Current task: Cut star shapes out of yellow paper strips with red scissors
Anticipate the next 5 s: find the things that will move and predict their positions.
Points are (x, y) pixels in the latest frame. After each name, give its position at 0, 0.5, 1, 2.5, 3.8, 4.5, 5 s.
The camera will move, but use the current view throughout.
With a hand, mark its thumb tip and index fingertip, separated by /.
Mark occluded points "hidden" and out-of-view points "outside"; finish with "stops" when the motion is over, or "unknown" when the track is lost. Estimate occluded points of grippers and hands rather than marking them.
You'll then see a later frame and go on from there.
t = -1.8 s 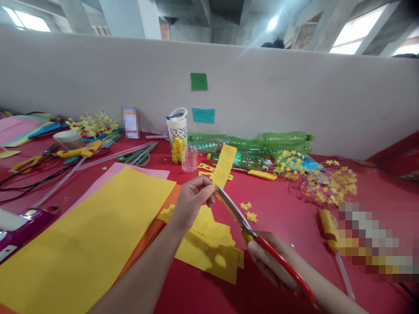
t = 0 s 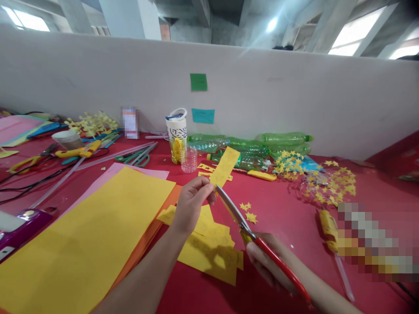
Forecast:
yellow paper strip: (225, 167) (227, 168) (238, 178) (238, 193) (235, 183) (234, 172) (231, 172)
left hand: (213, 185)/(213, 195) (214, 187)/(215, 198) (212, 186)/(215, 193) (210, 187)/(210, 197) (209, 191)/(204, 204) (212, 188)/(211, 201) (213, 188)/(213, 202)

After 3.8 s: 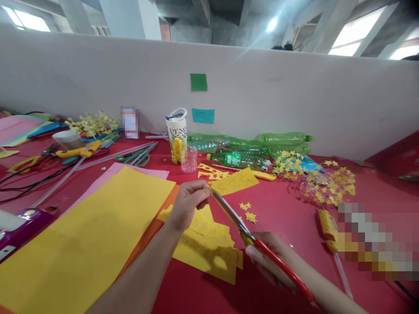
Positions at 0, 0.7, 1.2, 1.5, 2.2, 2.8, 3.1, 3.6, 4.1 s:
red-handled scissors: (249, 235) (249, 232) (248, 234) (247, 235) (247, 234) (258, 217) (270, 204) (289, 204) (284, 198)
yellow paper strip: (234, 182) (233, 171) (231, 172) (230, 172) (234, 174) (224, 197) (248, 219) (256, 228) (257, 221)
small yellow paper star: hidden hidden hidden hidden hidden (219, 188) (242, 223) (243, 216) hidden
left hand: (209, 191)/(204, 203) (212, 187)/(211, 200) (213, 188)/(213, 201) (212, 189)/(213, 202) (215, 191)/(215, 204) (218, 193)/(221, 207) (243, 226)/(240, 238) (241, 214)/(239, 225) (240, 214)/(241, 218)
right hand: (245, 245)/(258, 262) (245, 242)/(255, 260) (245, 243)/(256, 268) (241, 245)/(255, 271) (242, 245)/(258, 277) (251, 226)/(257, 251) (257, 214)/(253, 228) (264, 213)/(267, 215) (263, 207)/(265, 210)

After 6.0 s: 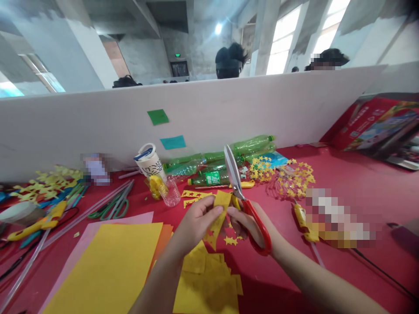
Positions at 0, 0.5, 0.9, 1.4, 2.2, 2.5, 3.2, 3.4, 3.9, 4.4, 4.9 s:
red-handled scissors: (240, 195) (224, 224) (223, 223) (224, 223) (223, 224) (224, 224) (228, 229) (233, 230) (233, 230) (225, 226) (223, 228)
yellow paper strip: (219, 216) (184, 206) (186, 210) (186, 211) (186, 211) (186, 211) (210, 222) (213, 222) (213, 221) (186, 220) (171, 213)
left hand: (224, 206)/(222, 215) (187, 192)/(191, 195) (192, 192)/(197, 189) (195, 193)/(198, 199) (194, 193)/(196, 202) (193, 193)/(192, 205) (190, 196)/(191, 211) (190, 197)/(192, 211) (191, 196)/(193, 209) (183, 192)/(184, 198) (183, 191)/(184, 197)
right hand: (228, 207)/(236, 223) (218, 242)/(229, 242) (217, 238)/(230, 247) (217, 235)/(231, 245) (217, 233)/(232, 248) (217, 236)/(234, 247) (217, 242)/(229, 255) (227, 257)/(226, 253) (234, 257)/(228, 256) (216, 237)/(234, 249) (218, 244)/(235, 254)

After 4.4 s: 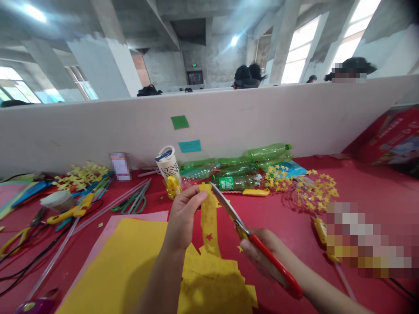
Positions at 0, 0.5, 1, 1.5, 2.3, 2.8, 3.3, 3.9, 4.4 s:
red-handled scissors: (244, 230) (244, 232) (248, 221) (249, 228) (244, 232) stops
yellow paper strip: (209, 220) (196, 211) (204, 193) (190, 194) (176, 201) stops
left hand: (206, 193)/(207, 198) (207, 192)/(207, 197) (199, 188)/(201, 187) (209, 189)/(217, 209) (204, 192)/(205, 213) stops
right hand: (235, 240)/(253, 255) (240, 246)/(255, 260) (243, 226)/(256, 249) (246, 236)/(258, 260) (239, 246)/(255, 261) stops

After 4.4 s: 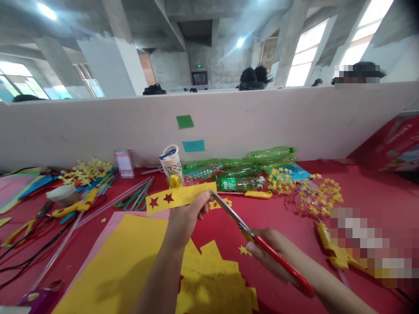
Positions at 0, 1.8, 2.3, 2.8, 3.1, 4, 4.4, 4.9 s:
yellow paper strip: (182, 196) (201, 222) (201, 222) (201, 221) (193, 213) (185, 183) (194, 169) (196, 170)
left hand: (207, 190)/(208, 209) (215, 195)/(218, 208) unknown
right hand: (243, 246)/(262, 258) (240, 246)/(247, 268) (242, 242)/(246, 264) (239, 243)/(248, 265) (239, 241)/(251, 262) (242, 239)/(255, 259) (242, 242)/(256, 263) (243, 248)/(258, 266)

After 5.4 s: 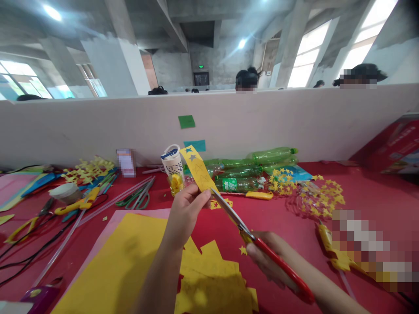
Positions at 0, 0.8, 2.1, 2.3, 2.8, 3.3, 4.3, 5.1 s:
yellow paper strip: (199, 170) (192, 172) (191, 186) (192, 186) (203, 163) (209, 167) (228, 171) (231, 173)
left hand: (209, 190)/(210, 202) (205, 190)/(207, 206) (217, 191)/(221, 208) (217, 191)/(221, 209) (204, 187)/(209, 198) (205, 189)/(208, 200) (209, 189)/(212, 197) (209, 189)/(211, 200)
right hand: (243, 242)/(260, 260) (242, 246)/(261, 260) (244, 241)/(255, 264) (245, 240)/(255, 262) (243, 246)/(258, 263) (239, 249)/(256, 263) (245, 249)/(260, 269) (239, 251)/(257, 263)

